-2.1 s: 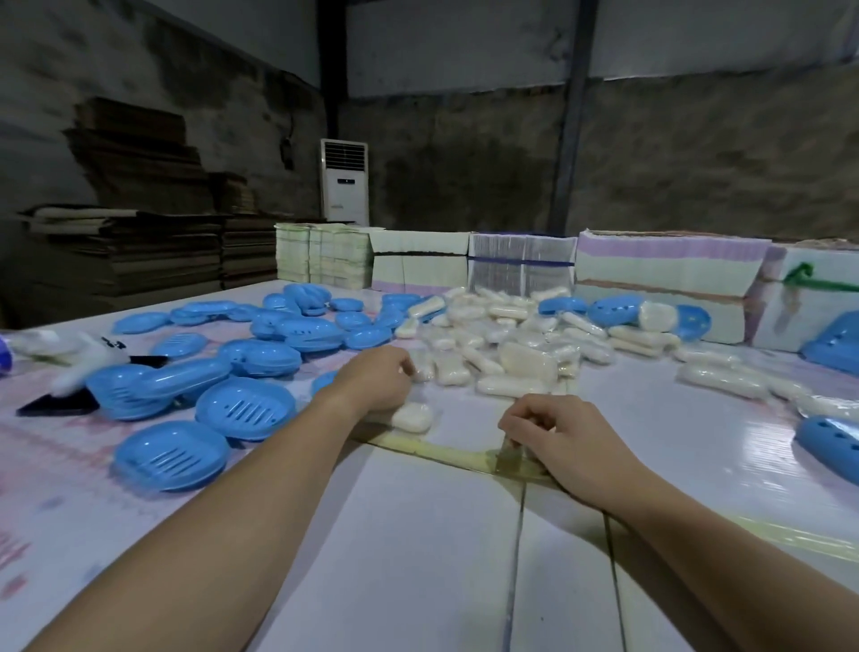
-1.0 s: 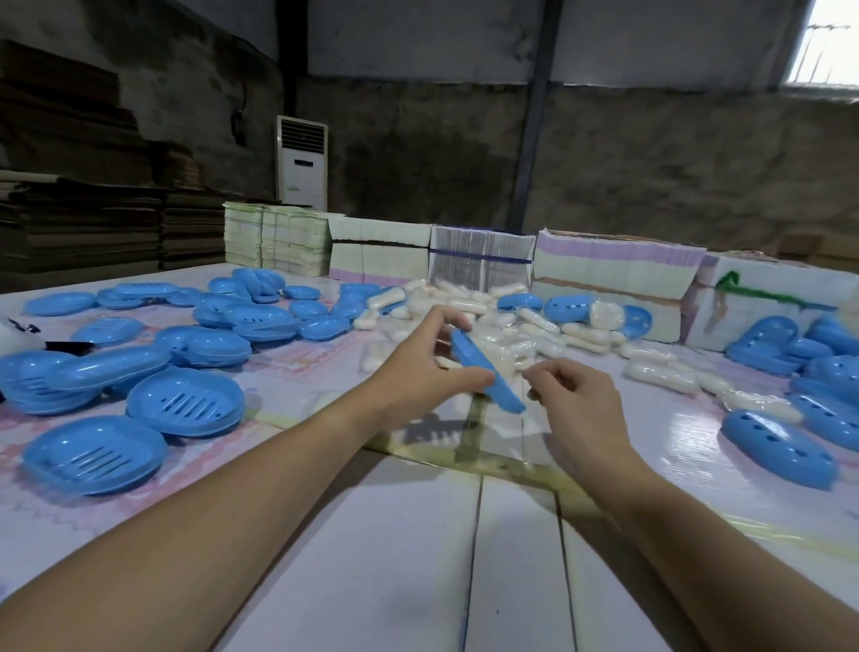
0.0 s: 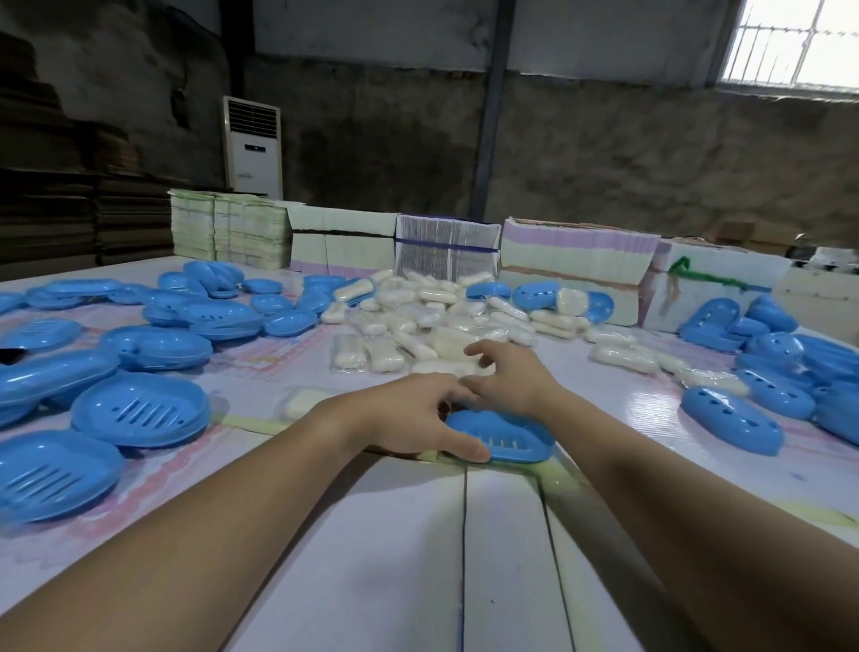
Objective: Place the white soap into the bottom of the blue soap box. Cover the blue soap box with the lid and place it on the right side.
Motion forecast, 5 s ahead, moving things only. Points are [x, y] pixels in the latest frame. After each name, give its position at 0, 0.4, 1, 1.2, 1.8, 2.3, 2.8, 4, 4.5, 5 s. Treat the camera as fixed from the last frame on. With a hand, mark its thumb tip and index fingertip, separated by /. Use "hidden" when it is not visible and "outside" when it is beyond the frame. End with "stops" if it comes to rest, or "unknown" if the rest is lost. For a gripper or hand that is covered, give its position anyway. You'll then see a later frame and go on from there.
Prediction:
blue slotted soap box base: [499, 437] [497, 436] [515, 446] [511, 445] [510, 447] [515, 444] [519, 446] [517, 442] [515, 445] [513, 454]
wrapped white soap bar: [443, 368] [445, 373] [513, 419] [509, 425] [507, 428] [515, 427] [516, 428] hidden [510, 434] hidden
blue soap box lid with heart holes: [732, 419] [732, 419] [732, 419] [732, 419] [732, 419] [699, 399] [597, 361] [521, 415] [518, 416] [523, 423]
left hand: [488, 452]/[485, 410] [489, 451]/[487, 411] [491, 451]/[478, 411] [492, 449]/[482, 413] [493, 447]/[484, 407] [493, 446]/[487, 410] [494, 448]/[487, 387] [498, 435]/[492, 389] [501, 444]/[500, 394] [501, 447]/[509, 398]
right hand: [457, 377]/[464, 347] [452, 385]/[461, 366] [514, 430]/[516, 405] [516, 426]/[512, 399] [531, 425]/[533, 415] [687, 414]/[700, 393] [578, 379]/[579, 340] [523, 452]/[502, 387] [512, 448]/[494, 391] [507, 436]/[495, 393]

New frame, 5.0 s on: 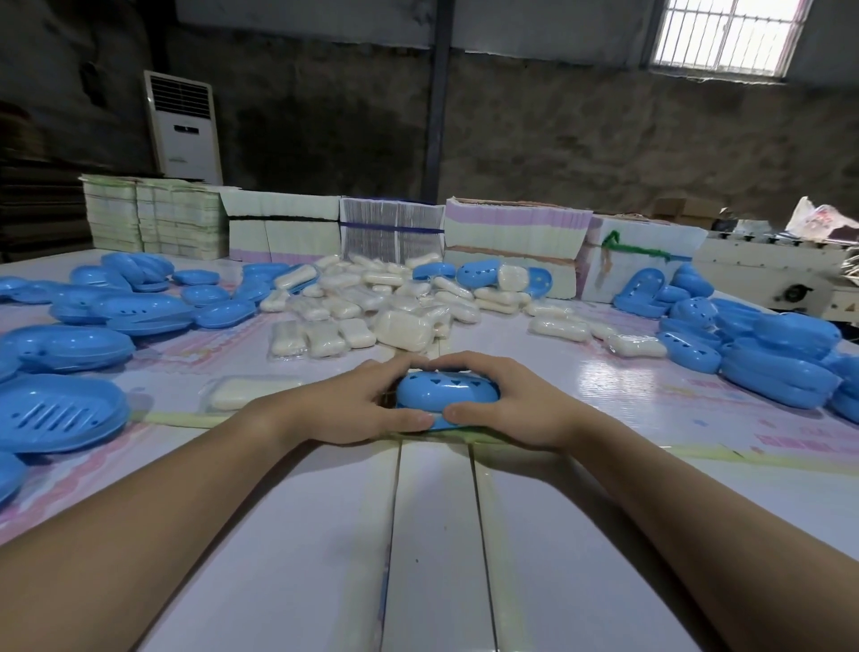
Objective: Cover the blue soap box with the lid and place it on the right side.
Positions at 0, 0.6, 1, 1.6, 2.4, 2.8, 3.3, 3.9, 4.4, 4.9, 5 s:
blue slotted soap box base: [442, 423] [441, 425] [443, 422] [450, 416] [458, 417] [456, 408] [457, 418] [465, 425] [452, 421] stops
wrapped white soap bar: hidden hidden hidden [431, 402] [450, 404] [454, 407] [460, 412] [468, 418] [457, 413] hidden hidden
left hand: [435, 419]/[444, 372] [437, 423]/[443, 366] [432, 416]/[438, 364] [430, 407]/[437, 362] [434, 412]/[444, 356] [433, 397]/[443, 367] [439, 391]/[445, 366] [449, 412]/[457, 371] [436, 401]/[456, 361] [432, 411]/[440, 363] [427, 413]/[436, 364]
right hand: [441, 408]/[427, 367] [436, 406]/[422, 370] [436, 404]/[422, 372] [438, 386]/[426, 359] [444, 376]/[433, 358] [456, 420]/[441, 353] [453, 390]/[442, 352] [483, 433]/[454, 361] [475, 424]/[452, 356] [461, 413]/[448, 362] [459, 411]/[446, 361]

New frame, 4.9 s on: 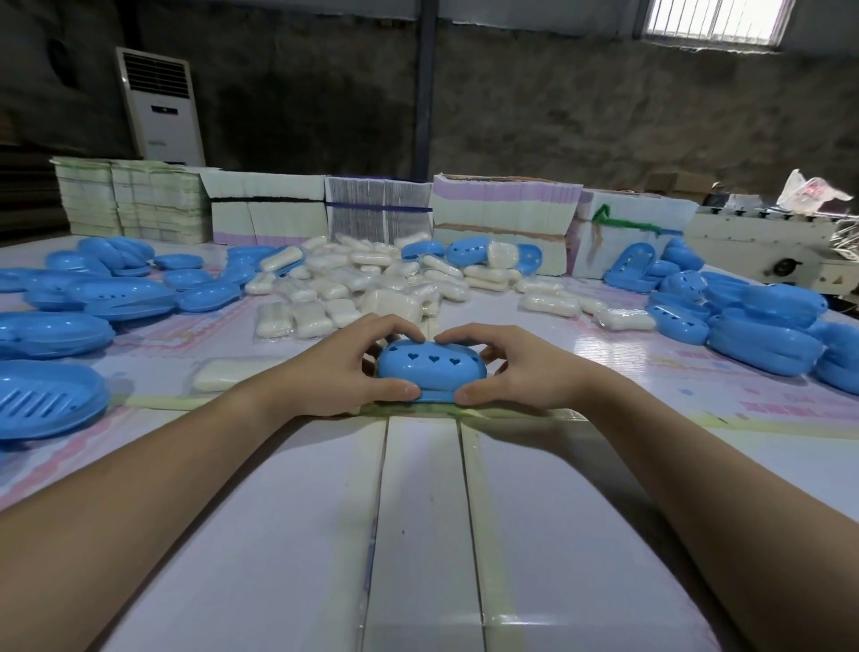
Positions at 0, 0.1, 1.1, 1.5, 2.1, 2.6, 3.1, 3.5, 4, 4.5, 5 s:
blue slotted soap box base: [435, 397] [434, 397] [429, 390] [431, 398] [433, 398] [427, 399] [427, 400] [435, 398] [440, 396] [425, 379] [424, 372]
wrapped white soap bar: hidden hidden hidden [419, 386] [438, 390] [440, 390] [442, 390] [444, 390] hidden hidden hidden
blue soap box lid with heart holes: [431, 366] [431, 366] [426, 361] [429, 361] [429, 368] [426, 365] [425, 369] [433, 367] [430, 369] [427, 352] [423, 343]
left hand: [419, 387]/[426, 339] [414, 390]/[422, 340] [412, 395]/[417, 341] [410, 401]/[415, 340] [411, 392]/[415, 347] [415, 379]/[426, 341] [418, 382]/[430, 343] [426, 374]/[437, 346] [424, 389]/[436, 348] [421, 356]/[424, 340] [425, 342]/[424, 336]
right hand: [449, 389]/[434, 338] [446, 386]/[432, 336] [431, 369]/[418, 343] [436, 376]/[422, 342] [443, 403]/[426, 347] [441, 393]/[429, 334] [442, 396]/[428, 341] [461, 391]/[440, 345] [460, 387]/[440, 344] [436, 372]/[427, 334] [437, 359]/[429, 333]

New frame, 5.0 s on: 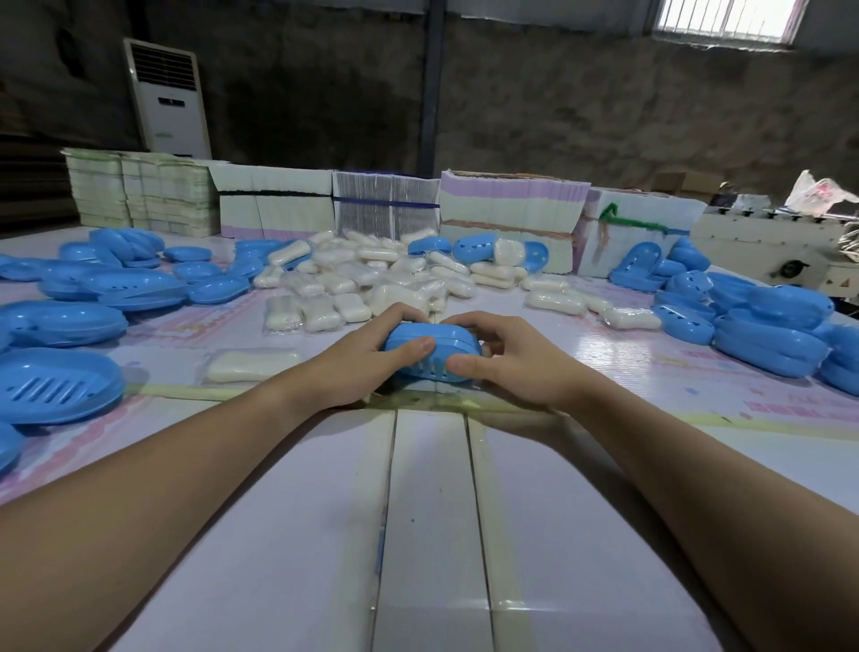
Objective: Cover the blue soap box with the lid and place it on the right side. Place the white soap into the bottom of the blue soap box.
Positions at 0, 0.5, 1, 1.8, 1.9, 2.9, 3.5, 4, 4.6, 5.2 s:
blue slotted soap box base: [432, 366] [441, 391] [437, 396] [431, 396] [429, 396] [446, 368] [628, 343] hidden hidden outside
blue soap box lid with heart holes: [432, 337] [432, 365] [433, 365] [431, 369] [429, 371] [449, 346] [636, 320] hidden hidden outside
left hand: [434, 336]/[433, 330] [440, 389]/[442, 327] [437, 379]/[443, 336] [426, 400]/[439, 335] [426, 405]/[435, 339] [434, 371]/[425, 337] [425, 374]/[433, 335] unknown
right hand: [445, 354]/[438, 327] [441, 368]/[441, 339] [450, 376]/[453, 342] [437, 389]/[420, 340] [430, 402]/[413, 337] [450, 370]/[441, 341] [612, 308]/[615, 289] unknown

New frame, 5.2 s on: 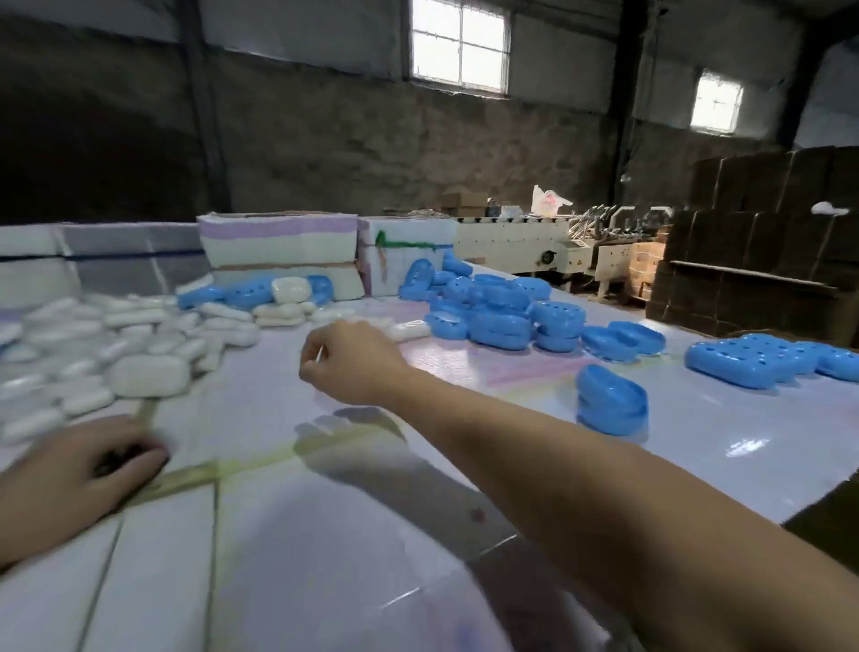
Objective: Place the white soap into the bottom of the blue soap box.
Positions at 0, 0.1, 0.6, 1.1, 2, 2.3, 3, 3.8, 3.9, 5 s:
blue slotted soap box base: outside outside outside outside [69, 419] [92, 465] [44, 470] [98, 466] [101, 475] [150, 473]
wrapped white soap bar: [149, 375] [149, 375] [149, 375] [149, 375] [149, 375] [149, 375] [137, 373] [154, 427] [150, 434] [186, 444]

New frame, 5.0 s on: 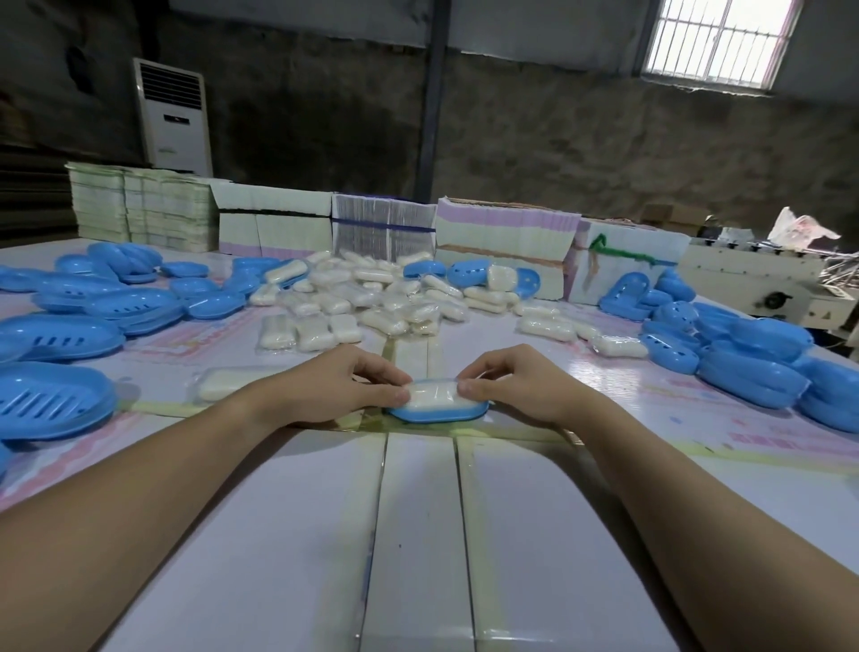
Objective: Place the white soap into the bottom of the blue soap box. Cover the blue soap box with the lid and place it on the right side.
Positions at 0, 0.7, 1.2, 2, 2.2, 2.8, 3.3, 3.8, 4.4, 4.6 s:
blue slotted soap box base: [438, 413] [454, 409] [466, 411] [480, 412] [480, 413] [478, 413] [479, 412] [481, 411] [471, 410] [474, 410]
wrapped white soap bar: [435, 395] [452, 390] [472, 390] [517, 393] [519, 394] [512, 395] [515, 395] [511, 390] [475, 389] [468, 391]
blue soap box lid with heart holes: [752, 368] [752, 368] [752, 368] [724, 348] [705, 335] [662, 360] [662, 337] [554, 333] [477, 357] [482, 373]
blue soap box lid: [750, 383] [750, 383] [750, 383] [714, 360] [688, 342] [644, 368] [654, 372] stops
left hand: [408, 395]/[414, 390] [434, 391]/[431, 383] [441, 398]/[445, 385] [448, 415]/[466, 369] [451, 413]/[466, 370] [440, 416]/[459, 380] [442, 417]/[462, 380] [449, 414]/[463, 377] [446, 407]/[442, 358] [443, 404]/[448, 361]
right hand: [457, 385]/[456, 386] [467, 382]/[475, 383] [497, 338]/[497, 347] [719, 375]/[718, 360] [671, 359]/[687, 363] [659, 374]/[667, 338] [687, 322]/[687, 325] [562, 313]/[562, 314] [494, 363]/[485, 345] [476, 394]/[475, 361]

